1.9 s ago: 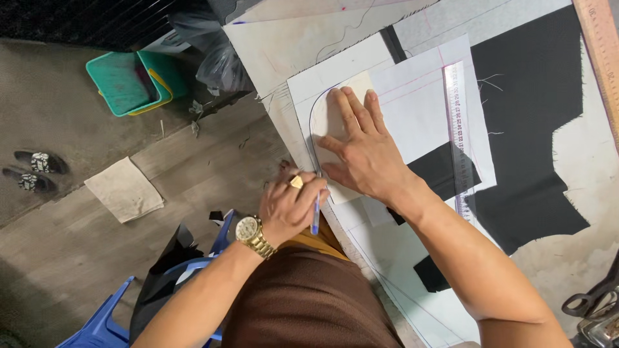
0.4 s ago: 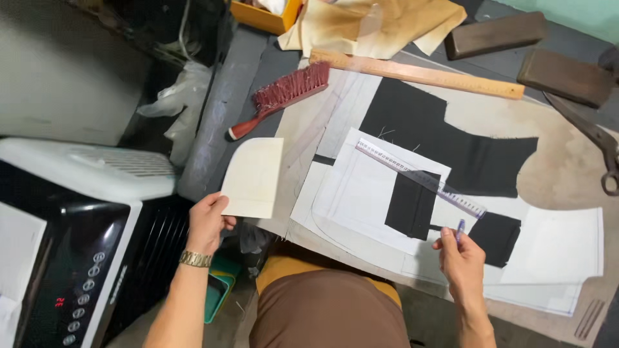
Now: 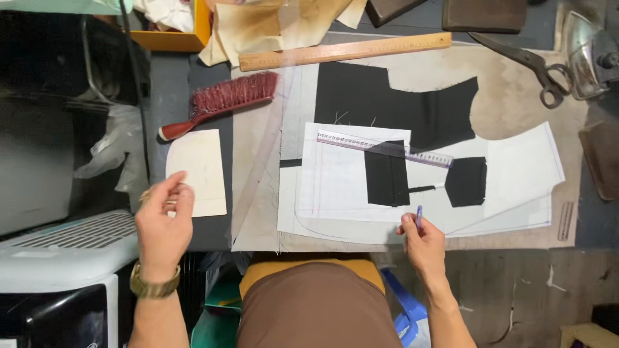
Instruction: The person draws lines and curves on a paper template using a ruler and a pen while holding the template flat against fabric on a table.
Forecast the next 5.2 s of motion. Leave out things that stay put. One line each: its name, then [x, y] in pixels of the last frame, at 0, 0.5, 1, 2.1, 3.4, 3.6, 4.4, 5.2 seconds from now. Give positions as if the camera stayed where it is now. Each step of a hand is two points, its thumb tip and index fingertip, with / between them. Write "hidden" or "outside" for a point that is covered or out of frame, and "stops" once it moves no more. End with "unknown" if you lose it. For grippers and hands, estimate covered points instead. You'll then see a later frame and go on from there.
blue and silver pen: [419, 217] [431, 159] [402, 194] [384, 254] [339, 230] [335, 225] [319, 210] [318, 205]
clear straight numbered ruler: [385, 149] [379, 142] [346, 159] [286, 201] [290, 185] stops
left hand: [187, 192]/[181, 175] [265, 285]/[278, 271] [307, 253]/[309, 241] [291, 218]/[277, 231] [295, 228]/[291, 196] stops
right hand: [404, 215]/[398, 227] [426, 164]/[432, 154] [394, 211]/[390, 206] [375, 246]/[360, 240] [327, 221]/[329, 222] [324, 215]/[324, 214] [306, 205]/[301, 205] [303, 198]/[299, 199]

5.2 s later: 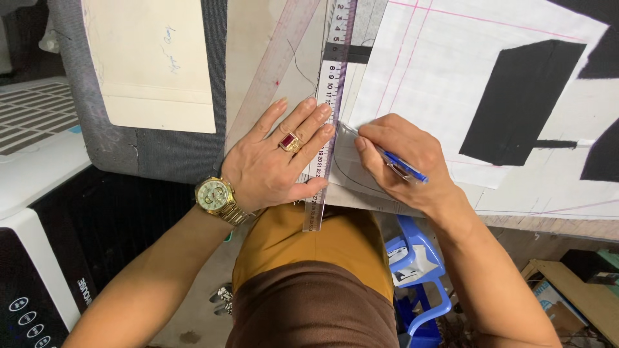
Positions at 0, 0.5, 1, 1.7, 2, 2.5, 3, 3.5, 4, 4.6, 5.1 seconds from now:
blue and silver pen: [387, 156] [385, 162] [446, 183] [445, 250] [529, 257] [578, 252] [605, 282] hidden [556, 274] [544, 232] [539, 234]
clear straight numbered ruler: [330, 100] [329, 99] [329, 99] [297, 97] [312, 73] outside stops
long translucent curved ruler: [286, 41] [286, 41] [286, 41] [286, 41] [286, 41] outside [440, 64] hidden [535, 217] [506, 212] [503, 213]
left hand: [331, 177]/[333, 126] [332, 177]/[334, 125] [321, 173]/[333, 128] [303, 136]/[277, 133] [300, 135]/[290, 120] [290, 19]/[267, 24] [432, 111]/[439, 36] outside [389, 166]/[407, 165] [389, 186]/[423, 199] [384, 193]/[420, 201]
right hand: [360, 137]/[350, 136] [356, 145]/[348, 144] [418, 160]/[410, 158] [430, 229]/[430, 227] [523, 234]/[510, 226] [577, 230]/[568, 220] [590, 264]/[597, 256] unknown

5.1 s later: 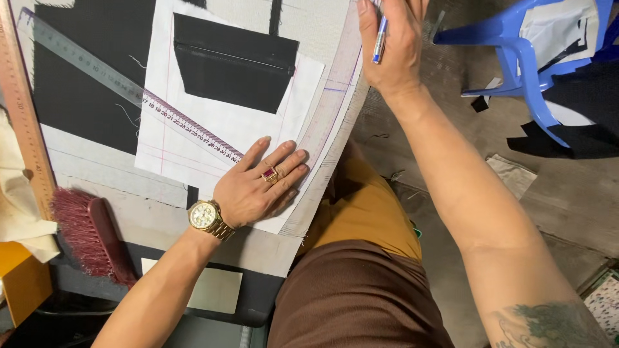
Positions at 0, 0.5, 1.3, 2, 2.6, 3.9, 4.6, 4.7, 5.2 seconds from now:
left hand: [298, 190]/[307, 165] [298, 190]/[307, 165] [298, 190]/[307, 163] [294, 193]/[304, 167] [294, 193]/[304, 168] [296, 190]/[305, 166] [295, 191]/[304, 166] [296, 188]/[305, 166] [309, 165]/[314, 149]
right hand: [368, 4]/outside [370, 6]/[370, 8] [378, 8]/[380, 25] [379, 10]/[381, 24] [379, 10]/[381, 25] [381, 6]/[389, 29] stops

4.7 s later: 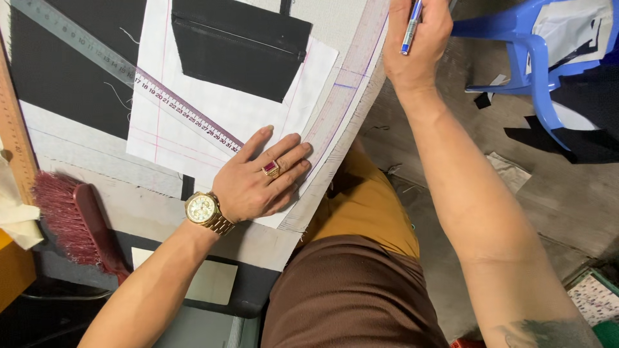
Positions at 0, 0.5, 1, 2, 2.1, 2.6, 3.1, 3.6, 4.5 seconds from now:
blue and silver pen: [412, 22] [414, 20] [414, 26] [418, 13] [418, 10] [422, 8] [425, 0] outside outside
long translucent curved ruler: [352, 72] [351, 68] [355, 70] [365, 48] [365, 43] [370, 41] [369, 34] [370, 32] [370, 28]
left hand: [299, 184]/[309, 161] [313, 160]/[319, 143] [317, 141]/[331, 122] [340, 132]/[355, 88] [338, 128]/[361, 77] [354, 112]/[366, 63] [350, 116]/[363, 66] [348, 119]/[360, 82] [346, 118]/[365, 75]
right hand: outside/[409, 12] outside/[410, 12] outside/[414, 21] outside outside outside outside outside outside

